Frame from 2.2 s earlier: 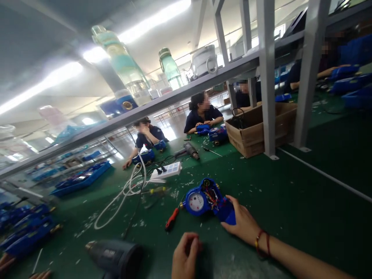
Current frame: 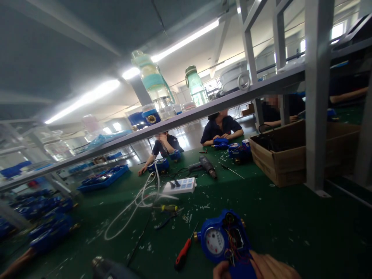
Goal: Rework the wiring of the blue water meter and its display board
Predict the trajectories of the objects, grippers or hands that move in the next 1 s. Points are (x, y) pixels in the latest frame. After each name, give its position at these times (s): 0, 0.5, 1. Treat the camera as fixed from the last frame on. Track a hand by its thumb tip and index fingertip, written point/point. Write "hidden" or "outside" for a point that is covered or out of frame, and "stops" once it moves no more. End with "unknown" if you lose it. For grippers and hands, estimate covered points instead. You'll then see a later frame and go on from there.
blue display board module: hidden (238, 275) outside

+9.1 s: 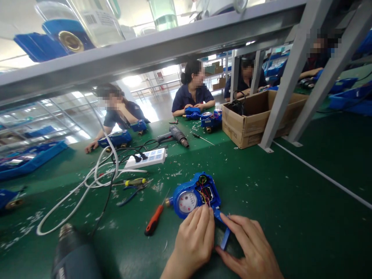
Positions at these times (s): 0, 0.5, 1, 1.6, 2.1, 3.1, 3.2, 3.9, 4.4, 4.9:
left hand: (210, 228)/(215, 213) (208, 220)/(212, 211) (208, 208)/(212, 209) (215, 219)/(215, 206) (216, 220)/(217, 208) (208, 204)/(211, 201) (208, 202)/(211, 202) (206, 222)/(208, 215) (207, 225)/(208, 218) (209, 225)/(212, 222)
right hand: (222, 243)/(222, 219) (223, 240)/(219, 217) (232, 243)/(221, 222) (232, 231)/(231, 206) (227, 240)/(229, 212) (233, 238)/(227, 210) (231, 237)/(227, 209) (230, 237)/(229, 209) (228, 244)/(229, 214) (227, 244)/(230, 215)

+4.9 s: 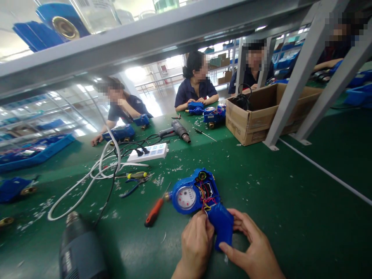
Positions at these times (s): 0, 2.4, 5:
blue display board module: (222, 225) (230, 209) hidden
dark gray heat gun: (80, 249) hidden (64, 270)
right hand: (224, 241)/(229, 213) (230, 220)/(232, 200) unknown

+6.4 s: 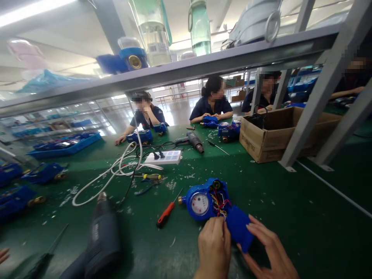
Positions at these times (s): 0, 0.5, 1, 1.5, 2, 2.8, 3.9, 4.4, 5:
blue water meter: (206, 200) (206, 200) (206, 200) (206, 200) (206, 200) (206, 200) (206, 200) (206, 200) (206, 212)
blue display board module: (239, 227) (240, 226) (242, 226) (239, 226) (240, 226) (231, 234) hidden hidden (222, 273)
left hand: (224, 225)/(228, 222) (223, 216)/(226, 222) (222, 215)/(221, 219) (221, 214)/(224, 227) (220, 220)/(222, 224) (225, 228)/(218, 221) (61, 246)/(70, 241) (150, 186)/(148, 179) (155, 187)/(152, 184)
right hand: (248, 248)/(246, 228) (249, 245)/(249, 225) (249, 239)/(254, 222) (246, 240)/(252, 222) (247, 240)/(252, 222) (243, 246)/(243, 228) unknown

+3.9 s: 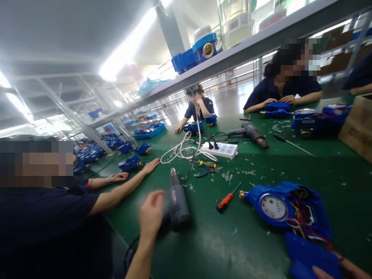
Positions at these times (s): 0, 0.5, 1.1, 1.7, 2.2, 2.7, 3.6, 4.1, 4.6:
blue water meter: (285, 208) (285, 208) (284, 219) (282, 224) stops
blue-handled cutting pliers: (206, 172) (206, 172) (209, 172) (228, 210) outside (261, 266) (259, 265) (258, 265) hidden
left hand: (163, 197)/(165, 195) (208, 172)/(206, 166) (212, 174)/(209, 171) unknown

